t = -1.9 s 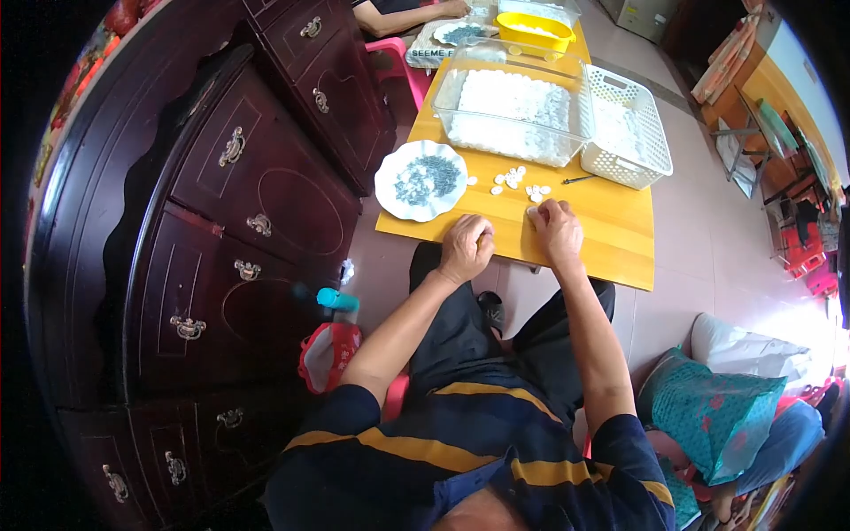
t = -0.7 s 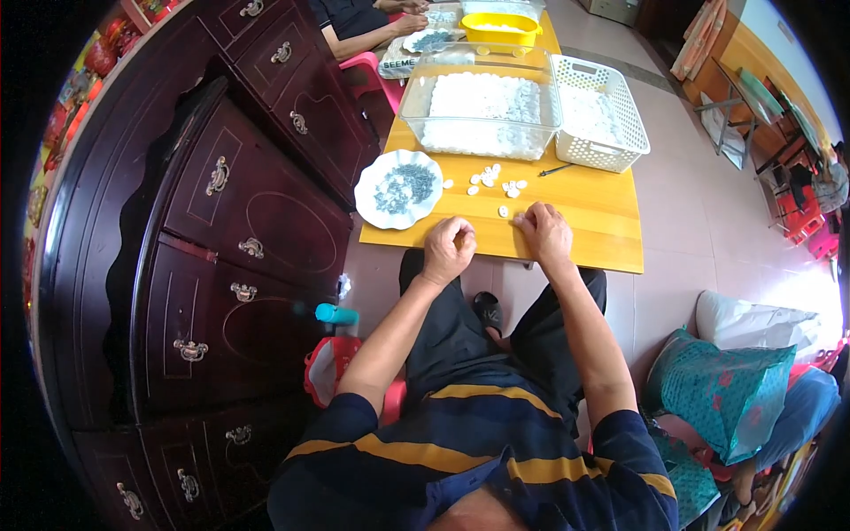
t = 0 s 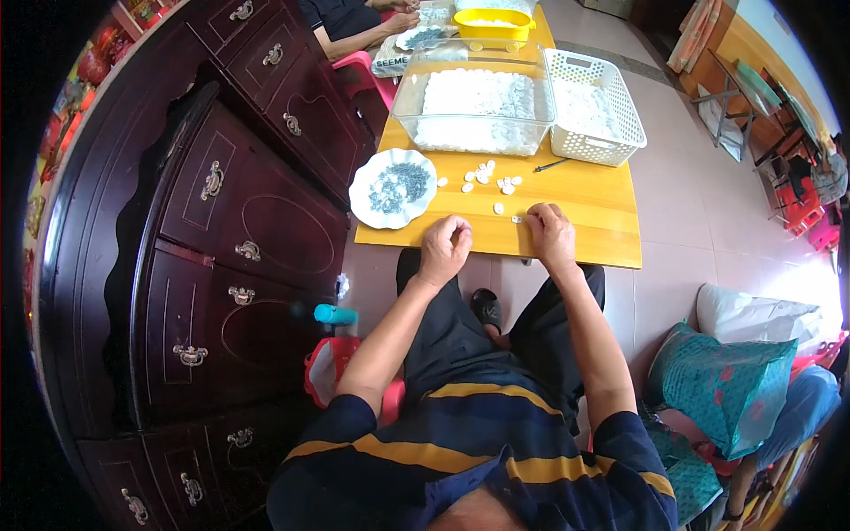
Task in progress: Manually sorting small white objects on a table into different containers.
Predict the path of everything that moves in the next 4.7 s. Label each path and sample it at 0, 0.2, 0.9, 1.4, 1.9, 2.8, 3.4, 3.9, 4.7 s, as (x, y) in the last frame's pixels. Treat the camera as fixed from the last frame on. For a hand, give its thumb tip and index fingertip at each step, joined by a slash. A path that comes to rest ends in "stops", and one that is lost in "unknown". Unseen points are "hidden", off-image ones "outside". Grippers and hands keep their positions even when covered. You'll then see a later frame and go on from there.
small white plastic insert: (527, 218) (536, 223) (537, 287) stops
left hand: (467, 231)/(465, 230) (481, 241)/(478, 239) (528, 282)/(523, 280) (527, 285)/(523, 283) (526, 286)/(521, 286) (525, 290)/(522, 288) (525, 286)/(523, 285) stops
right hand: (531, 217)/(534, 214) (536, 224)/(536, 228) (543, 284)/(539, 284) (539, 289)/(537, 286) stops

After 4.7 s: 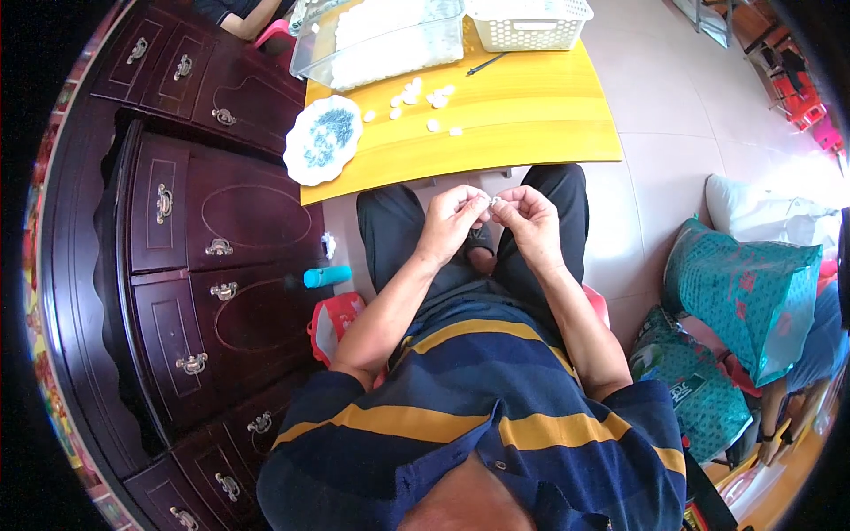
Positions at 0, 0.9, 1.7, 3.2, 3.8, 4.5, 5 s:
round white plastic cap: (433, 126) (433, 126) (431, 121) (488, 183) (492, 187) (500, 192) (505, 193)
small white plastic insert: (494, 202) (497, 199) (511, 189) stops
left hand: (484, 199)/(489, 204) (478, 195)/(482, 192) (434, 128)/(433, 118) (487, 192)/(489, 179) (491, 192)/(489, 183) (494, 197)/(501, 184) (506, 203)/(508, 182)
right hand: (497, 203)/(496, 200) (503, 200)/(503, 195) (517, 193)/(516, 184) (514, 191)/(508, 184) (507, 194)/(502, 185) (505, 196)/(495, 195) (515, 193)/(506, 193)

